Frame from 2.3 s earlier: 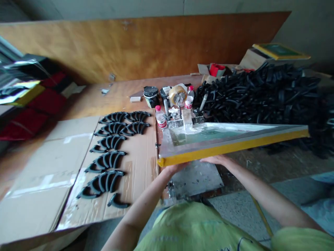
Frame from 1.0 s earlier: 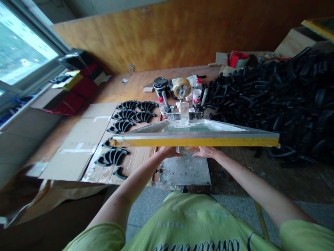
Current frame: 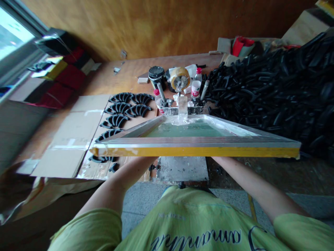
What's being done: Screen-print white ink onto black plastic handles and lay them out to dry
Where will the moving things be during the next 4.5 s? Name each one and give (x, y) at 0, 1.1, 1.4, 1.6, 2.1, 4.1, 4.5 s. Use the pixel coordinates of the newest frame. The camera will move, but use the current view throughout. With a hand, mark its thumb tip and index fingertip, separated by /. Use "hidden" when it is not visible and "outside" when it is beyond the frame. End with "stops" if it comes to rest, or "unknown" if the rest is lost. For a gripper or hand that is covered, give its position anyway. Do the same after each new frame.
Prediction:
screen printing frame with yellow tape: (187, 135) (187, 135) (187, 135) (187, 135) (187, 135) (183, 157) (184, 156)
small ink-covered squeegee: hidden hidden hidden hidden hidden (182, 132) (182, 140)
right hand: (190, 146)/(188, 138) (191, 143)/(191, 138) (189, 140)/(188, 135) (184, 139)/(183, 133) (184, 147)/(181, 136) (186, 133)/(184, 134) (186, 141)/(184, 143)

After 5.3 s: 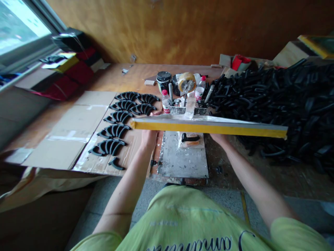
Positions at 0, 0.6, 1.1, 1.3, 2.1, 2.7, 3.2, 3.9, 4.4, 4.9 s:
black plastic handle: (190, 138) (181, 147) (183, 150) (183, 150) (189, 149) (189, 147) (145, 146) stops
left hand: (155, 115)/(160, 115) (183, 150)/(181, 154) (184, 152)/(181, 157) (184, 152)/(181, 156) (188, 151)/(188, 153) (189, 151)/(188, 154) (146, 146)/(146, 147) (188, 149)/(182, 137) stops

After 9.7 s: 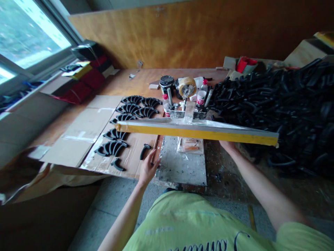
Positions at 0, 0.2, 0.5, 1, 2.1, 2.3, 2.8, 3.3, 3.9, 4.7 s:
screen printing frame with yellow tape: (193, 129) (193, 129) (193, 129) (184, 152) (182, 158) (182, 159) (189, 130) (189, 129) (192, 127) (192, 128)
black plastic handle: hidden (200, 136) (187, 141) hidden hidden hidden (189, 143) stops
small ink-covered squeegee: hidden hidden hidden hidden (184, 146) (184, 116) hidden hidden hidden hidden
left hand: (160, 159)/(157, 150) (157, 150)/(154, 144) (149, 130)/(149, 126) (149, 136)/(158, 137) (164, 152)/(163, 147) (159, 149)/(161, 143) (150, 120)/(157, 118) (152, 122)/(157, 118) (151, 124)/(158, 122) (184, 154)/(178, 139)
right hand: (208, 131)/(208, 128) (197, 138)/(197, 134) (190, 145)/(186, 142) (212, 131)/(209, 126) (185, 146)/(184, 146) (186, 127)/(183, 116) (203, 134)/(203, 133) (194, 145)/(193, 139) (194, 145)/(192, 141) (193, 155)/(194, 136)

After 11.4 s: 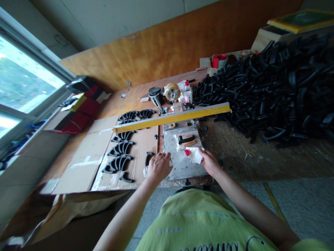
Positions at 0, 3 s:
clear plastic bottle with red cap: (168, 161) (157, 107)
left hand: (172, 167)/(171, 159) (169, 156)/(169, 153)
right hand: (198, 148)/(194, 150) (181, 132)/(180, 132)

